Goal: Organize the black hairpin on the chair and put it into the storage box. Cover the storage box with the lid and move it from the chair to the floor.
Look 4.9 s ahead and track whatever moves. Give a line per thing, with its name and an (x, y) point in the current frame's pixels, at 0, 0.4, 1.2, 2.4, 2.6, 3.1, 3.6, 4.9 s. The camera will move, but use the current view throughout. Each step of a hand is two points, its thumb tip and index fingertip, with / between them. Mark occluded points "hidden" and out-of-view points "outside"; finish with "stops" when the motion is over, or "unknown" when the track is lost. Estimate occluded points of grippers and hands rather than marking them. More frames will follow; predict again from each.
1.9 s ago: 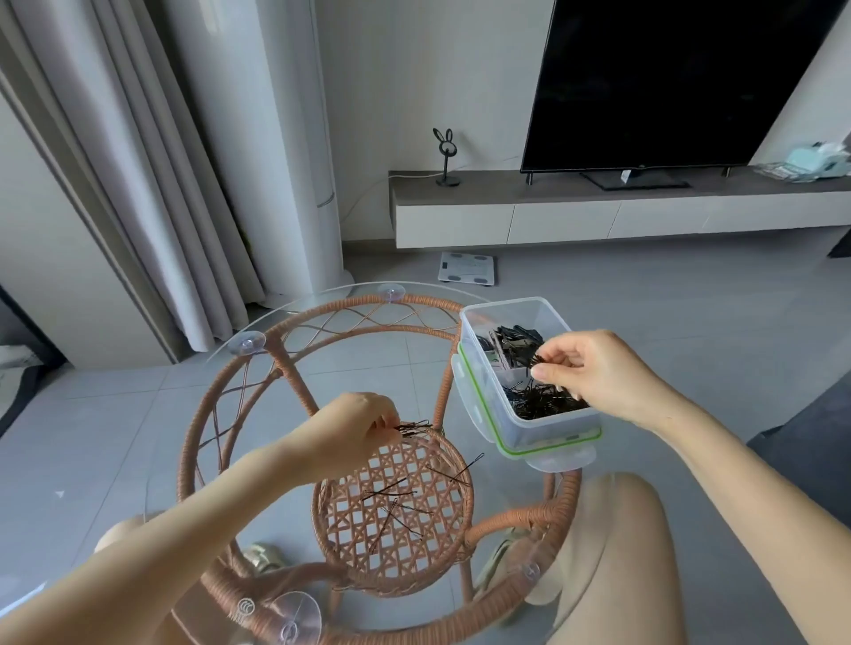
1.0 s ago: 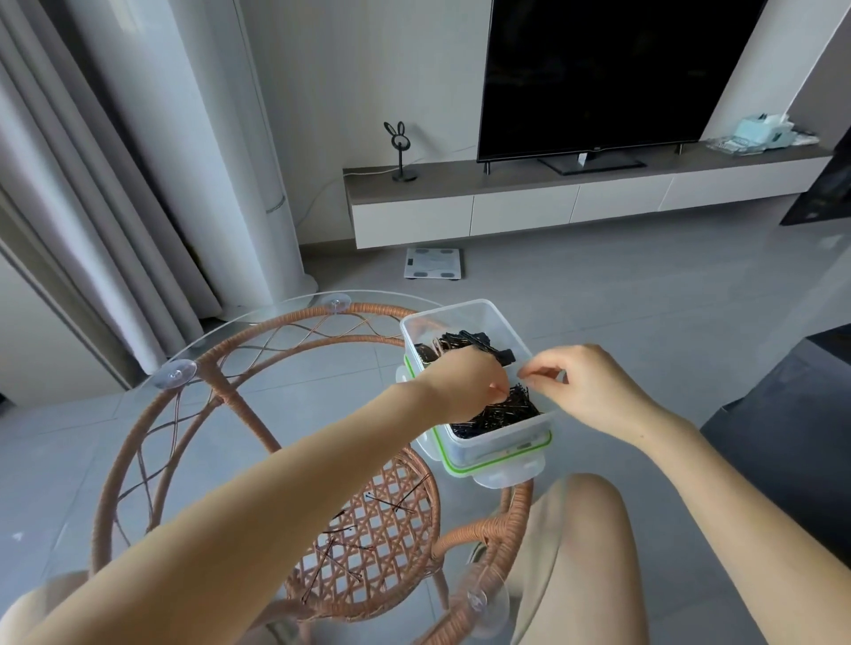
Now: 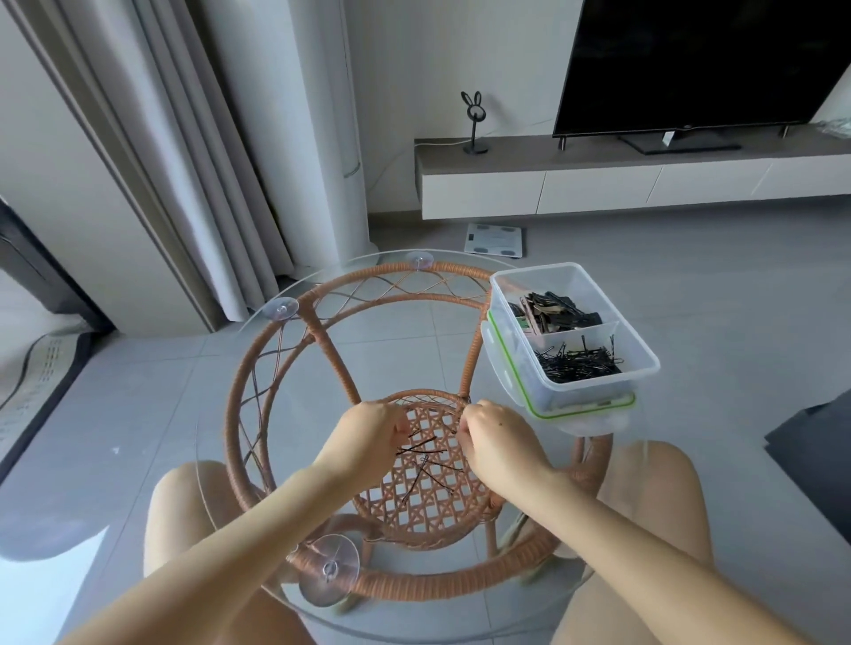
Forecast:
clear plastic storage box: (570, 338) (570, 338) (570, 338) (570, 338) (570, 338) (570, 338) (571, 336) (386, 383)
black hairpin: (463, 432) (446, 430) (504, 372) hidden hidden hidden hidden hidden
bunch of black hairpins: (415, 450) (449, 469) (415, 439) hidden hidden hidden hidden hidden
left hand: (398, 419)/(404, 426) (436, 461)/(437, 451) (422, 433)/(422, 433) (437, 416)/(425, 413) (417, 430)/(416, 431) (505, 355)/(498, 361) (524, 295)/(534, 306) (298, 343)/(297, 315)
right hand: (466, 425)/(460, 423) (460, 424)/(464, 423) (519, 376)/(526, 394) (565, 341)/(549, 346) (537, 354)/(526, 361) (589, 336)/(580, 320) (628, 351)/(662, 363) (486, 322)/(501, 340)

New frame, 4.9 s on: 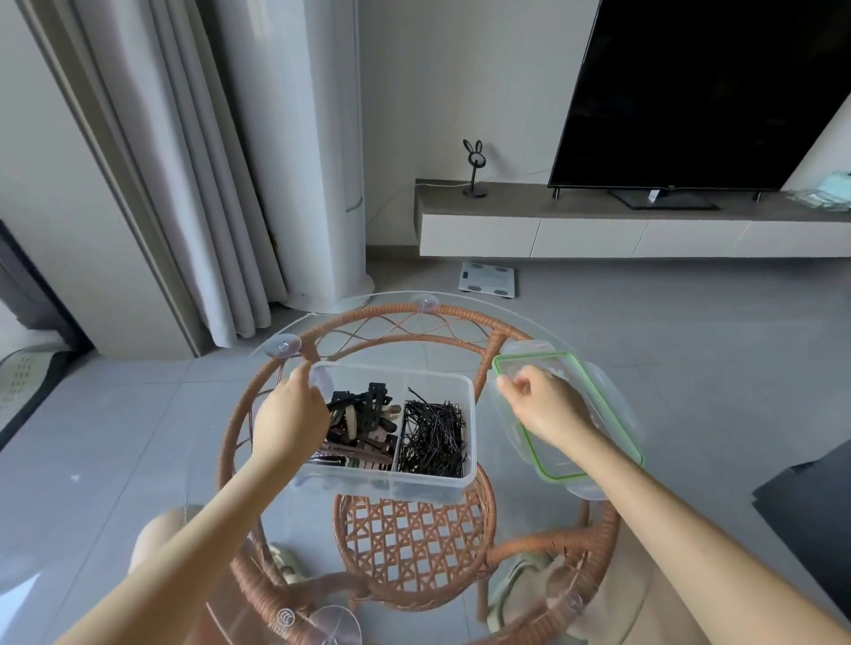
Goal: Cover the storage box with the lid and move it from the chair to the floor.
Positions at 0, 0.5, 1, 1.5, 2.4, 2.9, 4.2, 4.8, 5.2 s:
green-rimmed lid with flower pattern: (569, 415) (572, 385) (441, 359) (397, 427) (391, 420) (392, 419) (390, 416) (391, 426) (389, 426)
left hand: (305, 387)/(304, 356) (295, 408)/(303, 361) (297, 288)/(344, 316) (317, 396)/(301, 423) (312, 392)/(300, 415) (317, 394)/(306, 412) (310, 392)/(286, 445) (344, 350)/(314, 373) (341, 408)/(304, 470)
right hand: (498, 374)/(510, 393) (554, 382)/(550, 370) (531, 261)/(512, 281) (441, 343)/(450, 372) (470, 372)/(483, 367) (470, 372)/(483, 365) (455, 404)/(454, 444) (447, 372)/(478, 418) (433, 382)/(472, 412)

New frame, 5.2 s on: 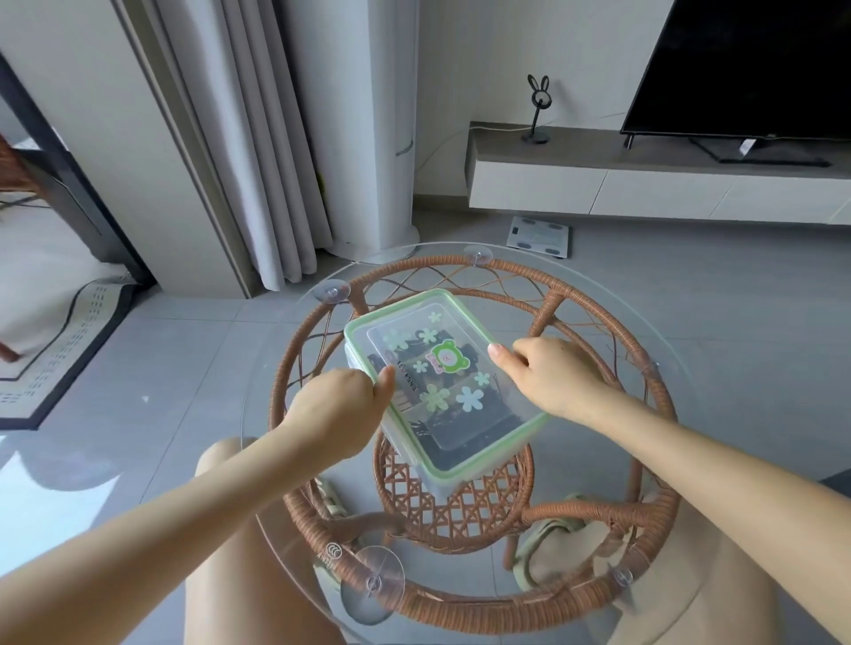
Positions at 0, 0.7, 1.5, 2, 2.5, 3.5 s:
clear plastic storage box: (441, 395) (442, 376) (441, 374) (395, 396) (68, 418) (438, 438)
green-rimmed lid with flower pattern: (444, 382) (442, 360) (441, 360) (396, 382) (63, 402) (437, 431)
left hand: (392, 359)/(355, 416) (362, 334)/(360, 307) (387, 342)/(372, 391) (353, 435)/(340, 420) (24, 481)/outside (399, 444)/(388, 438)
right hand: (490, 340)/(529, 375) (492, 350)/(515, 399) (492, 350)/(515, 404) (432, 397)/(441, 436) (418, 371)/(439, 374) (488, 378)/(505, 356)

